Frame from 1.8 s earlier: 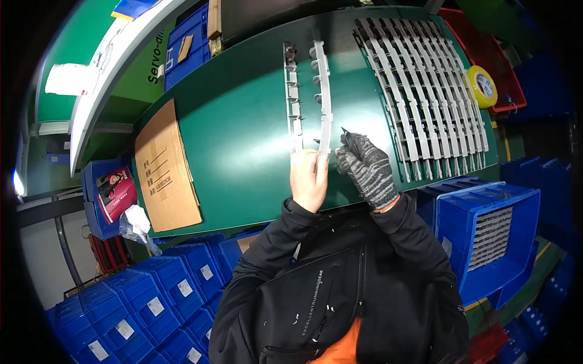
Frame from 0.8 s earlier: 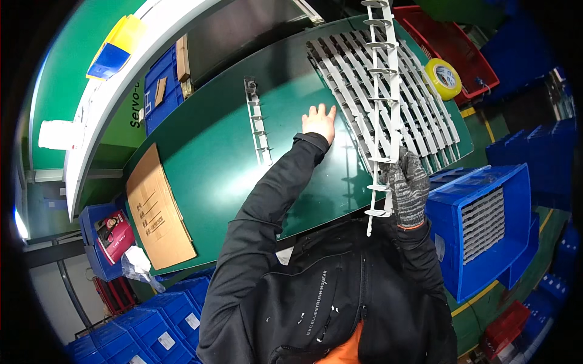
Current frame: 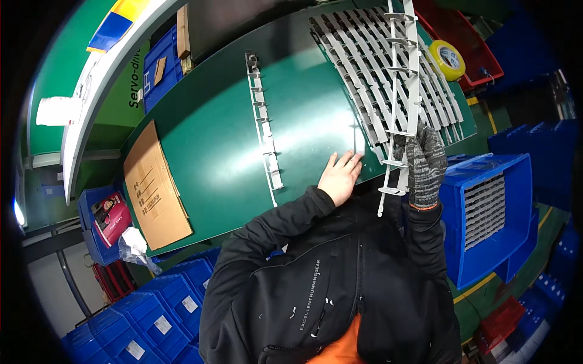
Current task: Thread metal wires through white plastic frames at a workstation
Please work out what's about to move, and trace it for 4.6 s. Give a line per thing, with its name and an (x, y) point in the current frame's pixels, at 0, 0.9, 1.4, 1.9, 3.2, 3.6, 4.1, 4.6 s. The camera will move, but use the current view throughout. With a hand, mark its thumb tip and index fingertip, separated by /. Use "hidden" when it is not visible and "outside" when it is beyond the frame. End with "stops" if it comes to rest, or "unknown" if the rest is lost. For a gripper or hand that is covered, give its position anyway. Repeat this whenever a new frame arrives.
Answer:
white plastic finned frame: (403, 91) (317, 97) (310, 106) (315, 111) (333, 86) (354, 90) stops
white plastic finned frame: (264, 126) (250, 107) (280, 115) (287, 118) (323, 87) (345, 93) stops
left hand: (353, 178)/(359, 164) (276, 158)/(259, 145) (295, 167)/(293, 148) (304, 177)/(300, 155) (331, 88)/(319, 87) (340, 86)/(325, 79) (298, 151)/(277, 128) unknown
right hand: (410, 140)/(412, 125) (326, 134)/(331, 121) (322, 143)/(318, 139) (329, 148)/(324, 147) (354, 150)/(359, 134) (377, 151)/(377, 138) (406, 162)/(407, 156) (413, 166)/(414, 158)

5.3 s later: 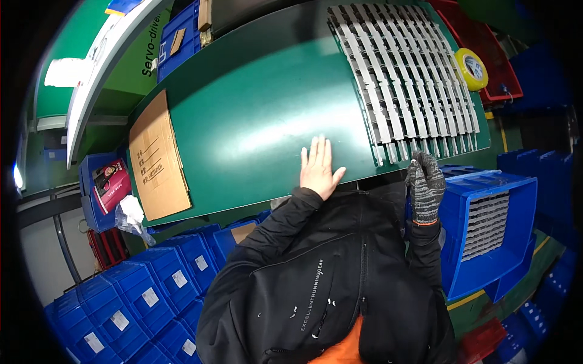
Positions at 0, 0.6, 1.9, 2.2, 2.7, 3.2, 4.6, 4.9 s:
small trimming knife: hidden hidden (326, 168) (326, 159) (327, 152) (336, 149) (331, 159) (332, 156)
left hand: (342, 168)/(325, 141) (271, 182)/(247, 173) unknown
right hand: (412, 163)/(413, 156) (394, 162)/(395, 152) (326, 178)/(329, 176) (327, 166)/(326, 168) (329, 158)/(326, 164) (332, 152)/(332, 160) (324, 155)/(326, 171) (326, 156)/(327, 165)

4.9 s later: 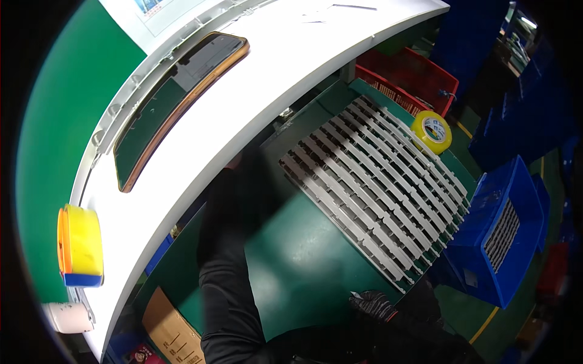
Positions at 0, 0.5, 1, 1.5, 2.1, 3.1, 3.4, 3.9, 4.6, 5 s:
white plastic finned frame: hidden (234, 248) (272, 300) (266, 303) (335, 338) (324, 346) (322, 346) (324, 345) (340, 327) (346, 320)
white plastic finned frame: hidden (244, 258) (278, 317) stops
small trimming knife: (356, 296) (355, 288) (355, 297) (333, 300) (353, 285) (340, 317) (346, 330) (340, 323) (378, 277) (352, 301)
left hand: (237, 143)/(233, 139) (267, 308)/(265, 305) (284, 312)/(261, 306) (292, 328)/(263, 317) (300, 359)/(312, 336) (320, 352)/(327, 334) (320, 352)/(327, 333) (318, 348)/(329, 335) (323, 351)/(330, 338) (325, 354)/(332, 338)
right hand: (351, 301)/(355, 303) (352, 295)/(354, 297) (352, 305)/(352, 306) (340, 308)/(334, 309) (341, 306)/(336, 304) (350, 320)/(346, 318) (352, 333)/(350, 327) (349, 326)/(352, 319) (384, 267)/(355, 279) (355, 306)/(348, 301)

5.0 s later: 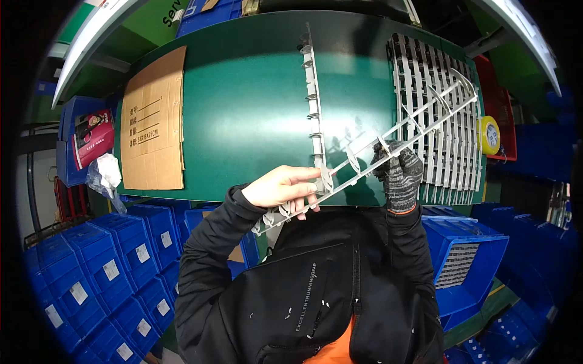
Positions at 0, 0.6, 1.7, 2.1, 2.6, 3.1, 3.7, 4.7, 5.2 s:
white plastic finned frame: (363, 162) (349, 150) (348, 148) (345, 141) (349, 141) (349, 124) (353, 109) (323, 95) (304, 103)
small trimming knife: (384, 147) (393, 152) (362, 162) (361, 148) (366, 141) (367, 145) (331, 160) (329, 94) (299, 159)
left hand: (312, 185)/(328, 175) (317, 171)/(322, 173) (323, 181)/(324, 179) (325, 174)/(322, 167) (333, 170)/(333, 157) (307, 157)/(315, 164) (311, 154)/(313, 160) (297, 162)/(300, 143) (259, 137)/(284, 141)
right hand: (385, 152)/(377, 148) (393, 154)/(381, 159) (368, 165)/(363, 167) (367, 156)/(366, 151) (355, 152)/(355, 149) (367, 147)/(363, 145) (335, 171)/(332, 172) (316, 110)/(312, 107) (305, 165)/(311, 165)

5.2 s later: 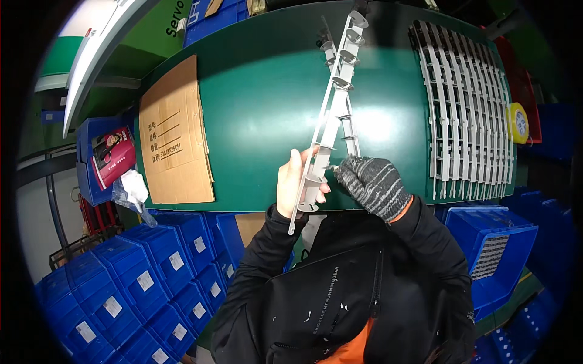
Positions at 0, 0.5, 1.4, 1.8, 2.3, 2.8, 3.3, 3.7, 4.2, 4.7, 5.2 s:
white plastic finned frame: (333, 107) (328, 109) (324, 109) (295, 111) (305, 111) stops
white plastic finned frame: (345, 102) (345, 102) (345, 102) (345, 107) (299, 159) (196, 206) (318, 208) stops
small trimming knife: (334, 168) (330, 171) (347, 145) (356, 130) (361, 139) (368, 150) (353, 171) (358, 170) stops
left hand: (289, 149)/(315, 148) (287, 147)/(315, 146) (284, 146)/(314, 145) (291, 157)/(296, 153) (226, 96)/(238, 79) (95, 145)/(112, 126) (343, 151)/(347, 154) (348, 155)/(353, 163) (350, 156)/(355, 167) (348, 154)/(354, 165) (346, 151)/(351, 164)
right hand: (341, 175)/(347, 173) (339, 176)/(346, 175) (351, 151)/(355, 145) (353, 140)/(359, 131) (355, 208)/(349, 199) (365, 161)/(360, 163) (358, 184)/(357, 177) (362, 183)/(363, 177) (362, 188)/(361, 175) (357, 185)/(356, 170) (354, 182)/(355, 171)

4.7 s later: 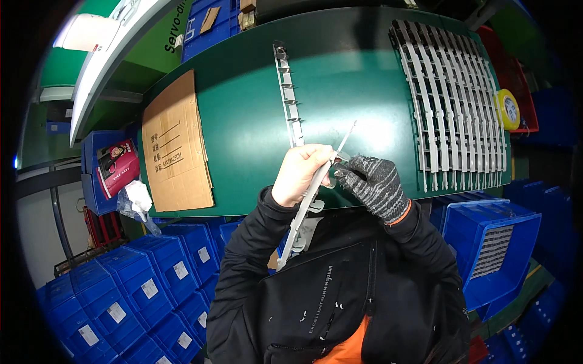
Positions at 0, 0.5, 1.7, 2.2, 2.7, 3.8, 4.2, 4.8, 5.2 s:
white plastic finned frame: (305, 202) (305, 200) (309, 192) (311, 206) (309, 203) (308, 203) (310, 205) (220, 168) (242, 171)
small trimming knife: (342, 160) (341, 160) (344, 162) (348, 167) (351, 169) (343, 158) (349, 166) (400, 140) (369, 128)
left hand: (329, 149)/(337, 160) (327, 146)/(335, 159) (334, 157)/(334, 158) (338, 160)/(338, 162) (326, 153)/(331, 156) (328, 147)/(335, 158) (326, 153)/(330, 157) (188, 126)/(197, 124) (122, 215)/(144, 221)
right hand: (341, 178)/(340, 164) (338, 176)/(339, 166) (344, 176)/(344, 175) (352, 173)/(353, 172) (352, 175)/(352, 175) (342, 173)/(341, 164) (350, 172)/(349, 173) (380, 151)/(371, 153) (349, 139)/(340, 137)

